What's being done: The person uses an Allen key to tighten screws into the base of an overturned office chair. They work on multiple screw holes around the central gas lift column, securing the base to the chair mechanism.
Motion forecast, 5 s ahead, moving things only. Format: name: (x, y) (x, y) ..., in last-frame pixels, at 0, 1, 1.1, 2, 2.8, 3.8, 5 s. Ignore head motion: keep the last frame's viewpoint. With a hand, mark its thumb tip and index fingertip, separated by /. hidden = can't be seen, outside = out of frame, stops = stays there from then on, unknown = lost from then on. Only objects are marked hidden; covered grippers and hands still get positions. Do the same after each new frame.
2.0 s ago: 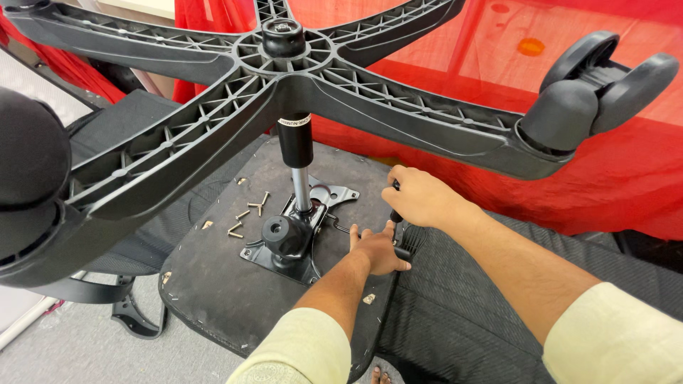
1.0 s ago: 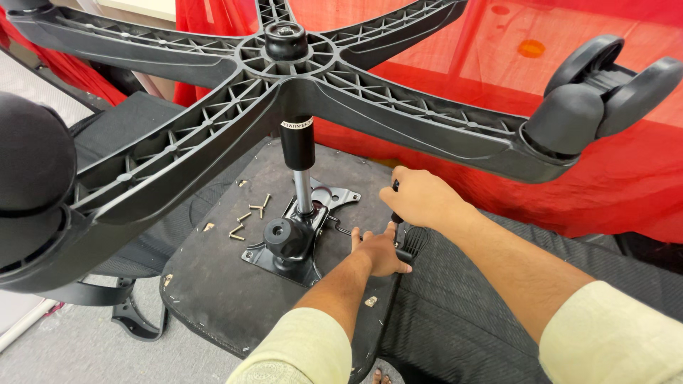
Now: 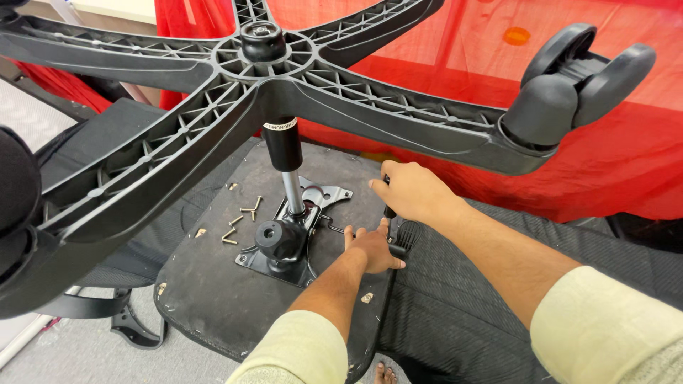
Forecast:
right hand: (377, 185)/(390, 179) (383, 186)/(392, 182) (382, 186)/(398, 183) (394, 187)/(392, 171) (392, 189)/(403, 183) (394, 188)/(408, 186) (394, 186)/(410, 186)

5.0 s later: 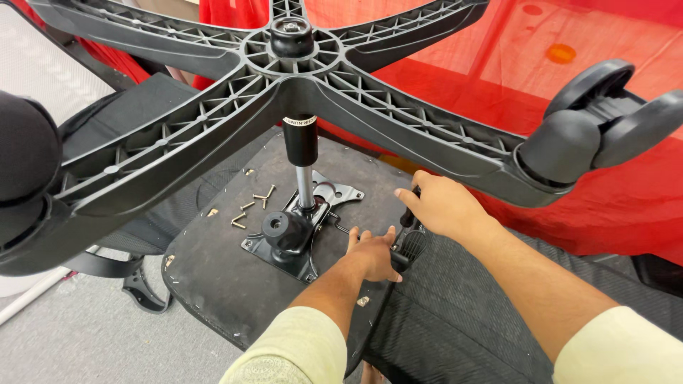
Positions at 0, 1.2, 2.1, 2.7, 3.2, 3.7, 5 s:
right hand: (404, 195)/(421, 197) (408, 196)/(418, 193) (416, 192)/(423, 170) (409, 194)/(414, 177) (413, 192)/(415, 172) (420, 197)/(420, 185) (411, 199)/(412, 178)

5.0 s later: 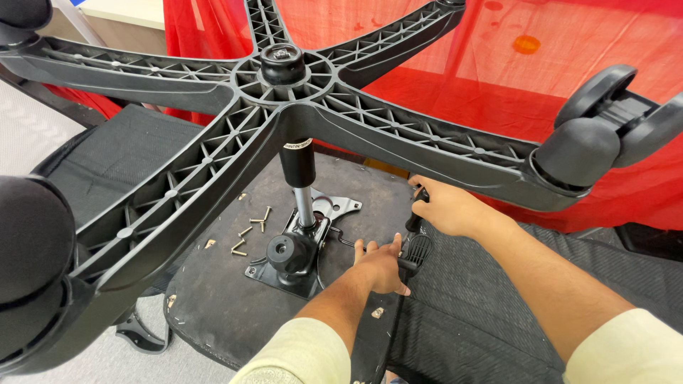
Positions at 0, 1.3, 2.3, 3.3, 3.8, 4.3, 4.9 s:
right hand: (415, 205)/(412, 182) (419, 210)/(416, 199) (415, 201)/(415, 182) (409, 204)/(424, 201) (412, 202)/(414, 192) (419, 209)/(415, 187) (411, 205)/(409, 190)

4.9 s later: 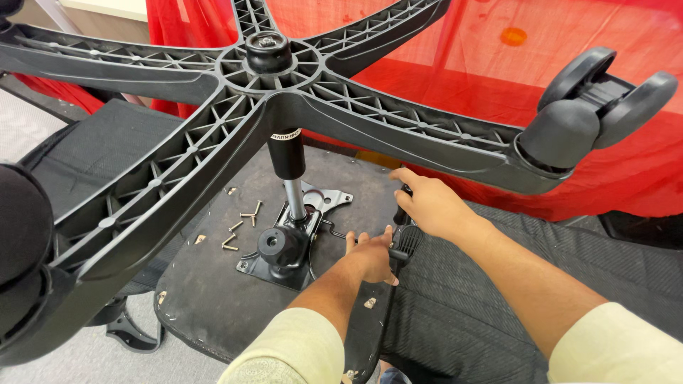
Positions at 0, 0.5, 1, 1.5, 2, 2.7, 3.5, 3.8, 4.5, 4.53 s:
right hand: (401, 197)/(399, 182) (400, 192)/(401, 171) (399, 192)/(401, 175) (400, 196)/(408, 189) (395, 191)/(413, 185) (409, 193)/(414, 186) (402, 194)/(402, 182) (398, 193)/(410, 183) stops

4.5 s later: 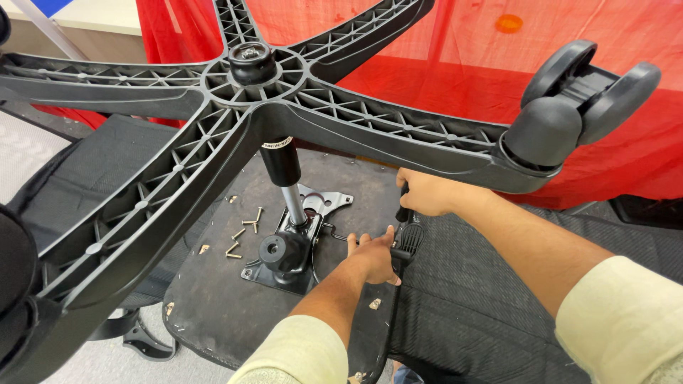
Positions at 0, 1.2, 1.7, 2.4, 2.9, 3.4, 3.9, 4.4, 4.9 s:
left hand: (399, 284)/(388, 224) (397, 284)/(388, 224) (396, 284)/(388, 225) (419, 225)/(413, 206) (419, 221)/(410, 212) (417, 219)/(413, 208) (413, 223)/(416, 214) (408, 223)/(411, 212) (407, 225)/(413, 211)
right hand: (407, 200)/(405, 185) (396, 197)/(408, 186) (398, 199)/(410, 188) (402, 205)/(418, 205) (413, 209)/(408, 194) (406, 212)/(410, 195) (408, 206)/(417, 196) (403, 207)/(407, 178) (407, 219)/(406, 202)

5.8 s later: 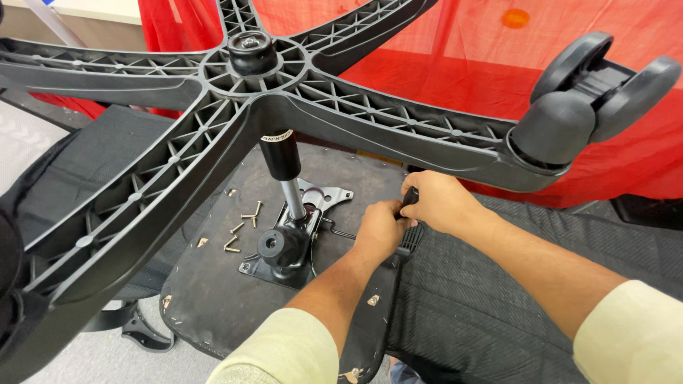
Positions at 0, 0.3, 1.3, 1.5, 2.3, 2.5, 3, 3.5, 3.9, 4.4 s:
black-handled screwdriver: (403, 209) (404, 209) (400, 211) (401, 209) (402, 210) (402, 211) (395, 220) (357, 258) stops
left hand: (413, 220)/(409, 214) (412, 222)/(409, 217) (407, 224)/(405, 217) (406, 226)/(405, 217) (401, 224)/(405, 213) (400, 224)/(403, 217) (385, 238)/(384, 221) (330, 285)/(337, 278) (307, 300)/(305, 282) (258, 281)/(253, 273)
right hand: (410, 217)/(411, 203) (402, 211)/(408, 198) (406, 215)/(401, 201) (399, 212)/(399, 200) (395, 208)/(403, 193) (390, 208)/(403, 188) (392, 212)/(402, 201) (366, 240)/(372, 227) (354, 253)/(360, 238) (357, 251)/(363, 234)

